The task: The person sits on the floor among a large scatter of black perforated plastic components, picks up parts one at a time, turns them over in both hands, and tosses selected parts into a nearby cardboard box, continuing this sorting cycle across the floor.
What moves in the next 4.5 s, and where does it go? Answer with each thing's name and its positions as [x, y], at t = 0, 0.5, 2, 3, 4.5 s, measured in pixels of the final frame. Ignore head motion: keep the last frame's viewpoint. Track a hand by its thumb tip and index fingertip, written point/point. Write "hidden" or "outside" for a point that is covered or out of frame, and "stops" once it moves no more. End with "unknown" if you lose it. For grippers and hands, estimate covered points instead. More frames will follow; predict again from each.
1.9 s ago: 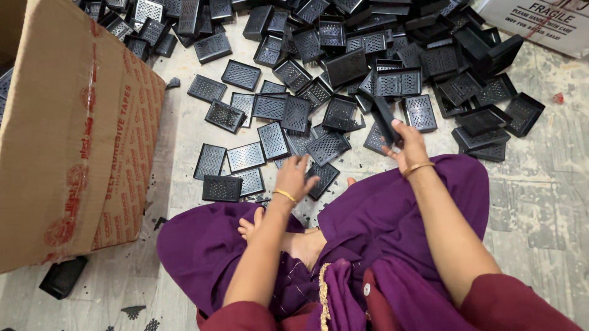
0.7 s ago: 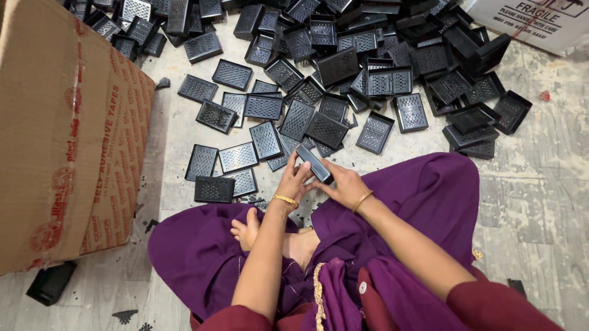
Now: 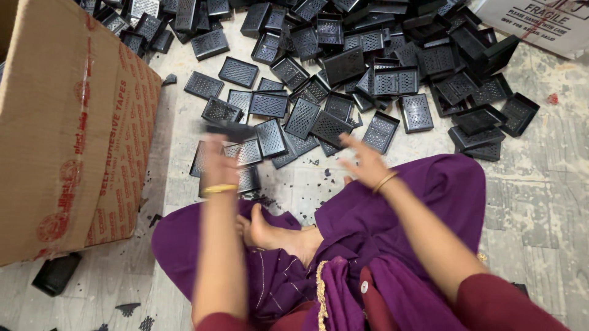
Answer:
black plastic case lid: [380, 132] [379, 128] [326, 160] [311, 154] [114, 99]
black perforated plastic tray: [220, 186] [221, 186] [317, 173] [310, 166] [111, 104]
left hand: [207, 135]/[219, 129] [219, 183]/[193, 150] [318, 171]/[319, 155] [310, 165]/[303, 145] [86, 126]/[97, 106]
right hand: [343, 163]/[344, 138] [371, 156]/[363, 133] [332, 159]/[330, 171] [324, 172]/[320, 152] [331, 168]/[333, 152]

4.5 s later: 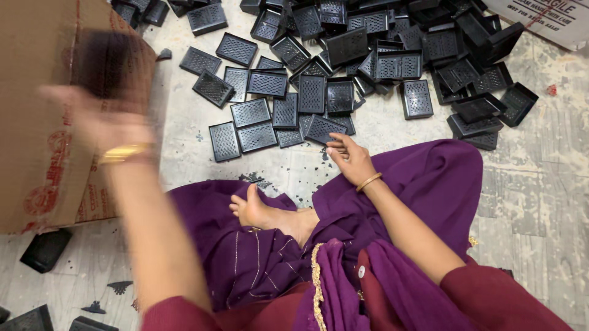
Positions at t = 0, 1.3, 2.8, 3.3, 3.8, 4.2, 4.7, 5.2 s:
black perforated plastic tray: [257, 137] [261, 131] [269, 158] [294, 134] [297, 147] [295, 148] [298, 148] hidden
black plastic case lid: hidden hidden [364, 106] [326, 128] [307, 140] [301, 146] [302, 146] hidden
left hand: [76, 93]/[87, 74] [273, 141]/[261, 122] [254, 151]/[255, 147] [286, 145]/[281, 119] [303, 146]/[297, 127] [299, 143]/[293, 128] [296, 138]/[292, 126] [47, 90]/[72, 67]
right hand: [330, 151]/[332, 135] [370, 92]/[373, 63] [381, 107]/[388, 108] [333, 134]/[332, 124] [311, 152]/[312, 131] [306, 164]/[305, 138] [306, 163]/[311, 143] [329, 139]/[332, 125]

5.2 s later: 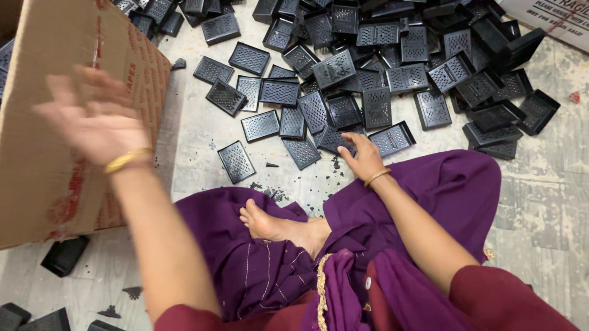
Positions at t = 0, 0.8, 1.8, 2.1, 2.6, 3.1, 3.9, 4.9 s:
black perforated plastic tray: [237, 162] [256, 142] [318, 159] [315, 156] [318, 157] hidden hidden hidden
black plastic case lid: [377, 108] [372, 102] [324, 148] [320, 152] [323, 153] hidden hidden hidden
black plastic case lid: [392, 140] [392, 140] [392, 140] [392, 140] [392, 140] [388, 152] [379, 137] [334, 164]
black perforated plastic tray: [335, 143] [336, 147] [336, 147] [336, 147] [336, 147] [336, 147] [336, 147] [313, 159]
black perforated plastic tray: [302, 152] [302, 152] [302, 152] [302, 152] [302, 152] [302, 152] [298, 144] [286, 168]
left hand: [70, 107]/[93, 83] [255, 144]/[238, 124] [312, 150]/[317, 141] [304, 145]/[307, 134] [305, 145]/[312, 137] [10, 141]/[33, 105] [314, 159]/[298, 145] [316, 158]/[312, 140]
right hand: [341, 149]/[344, 134] [364, 129]/[378, 94] [331, 164]/[328, 139] [330, 172]/[325, 144] [329, 172]/[330, 148] [381, 159]/[379, 120] [386, 125]/[399, 124] [337, 158]/[337, 136]

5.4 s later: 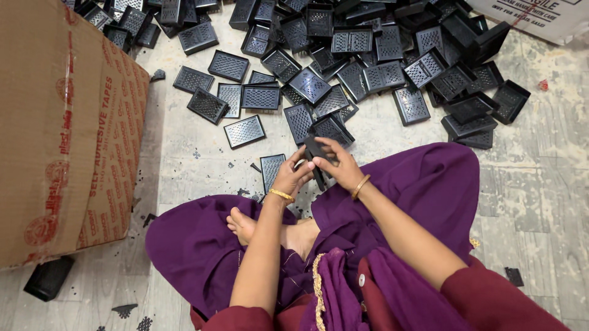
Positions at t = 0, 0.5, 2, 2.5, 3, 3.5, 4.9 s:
black perforated plastic tray: [271, 171] [271, 171] [271, 171] [271, 171] [273, 171] [294, 169] [310, 168]
black plastic case lid: [333, 131] [333, 131] [333, 131] [332, 133] [332, 130] [303, 164] [315, 164]
left hand: [310, 163]/[308, 145] [306, 160]/[304, 146] [294, 153]/[295, 142] outside/[5, 137] [258, 164]/[252, 158] [290, 159]/[296, 141] [307, 160]/[305, 146]
right hand: [316, 161]/[318, 137] [317, 166]/[313, 147] [313, 176]/[316, 154] [326, 150]/[332, 133] [340, 148]/[341, 138] [313, 168]/[321, 162] [317, 164]/[313, 147]

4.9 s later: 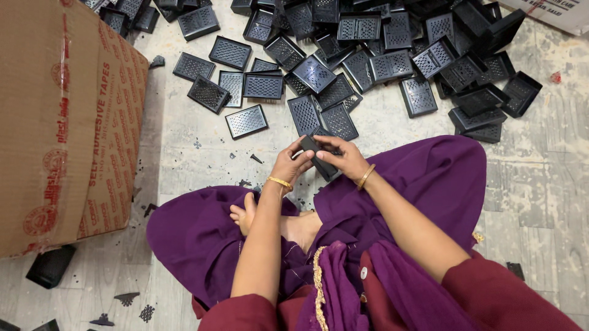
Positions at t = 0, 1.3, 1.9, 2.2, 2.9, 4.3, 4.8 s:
black perforated plastic tray: [313, 160] [302, 149] hidden hidden hidden hidden hidden
black plastic case lid: [318, 156] [305, 145] hidden hidden hidden hidden hidden
black perforated plastic tray: [231, 88] [231, 88] [231, 88] [231, 82] [280, 95] stops
black plastic case lid: [263, 85] [263, 85] [263, 85] [265, 84] [290, 122] [309, 142] [311, 136]
black perforated plastic tray: hidden hidden hidden hidden hidden [295, 141] [306, 148]
left hand: [310, 151]/[308, 137] [274, 131]/[274, 123] [186, 89]/[182, 76] [260, 102]/[249, 67] [275, 128]/[272, 120] [287, 138]/[294, 116] [302, 142]/[299, 123]
right hand: [320, 156]/[317, 138] [318, 164]/[322, 138] [322, 162]/[323, 133] [326, 166]/[325, 133] [388, 88]/[378, 48] [306, 153]/[320, 121] [312, 143]/[313, 123]

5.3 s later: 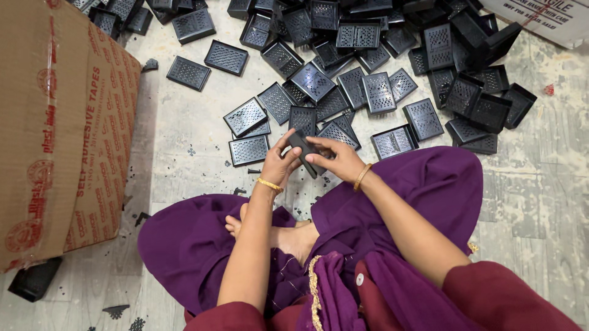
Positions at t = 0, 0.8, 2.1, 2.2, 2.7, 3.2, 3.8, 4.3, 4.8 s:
black plastic case lid: [305, 150] [204, 107] hidden hidden hidden hidden hidden hidden hidden
black perforated plastic tray: [246, 117] [246, 117] [248, 120] [252, 120] [306, 155] [305, 156] [306, 159] [305, 158] hidden
black plastic case lid: [340, 134] [340, 134] [343, 116] [348, 115] [316, 139] [312, 154] [311, 155] [310, 155] hidden
black perforated plastic tray: [303, 158] [201, 109] hidden hidden hidden hidden hidden hidden hidden
left hand: [295, 150]/[292, 132] [164, 100]/[164, 84] [264, 143]/[260, 129] [266, 137]/[253, 118] [307, 153]/[300, 139] [302, 152]/[300, 143] [302, 152]/[306, 154] [291, 146]/[292, 139] outside
right hand: [310, 160]/[308, 138] [338, 152]/[344, 124] [338, 134]/[353, 116] [341, 134]/[358, 115] [322, 160]/[323, 133] [320, 172]/[316, 147] [316, 185]/[315, 149] [318, 173]/[317, 148] [338, 140]/[346, 119]

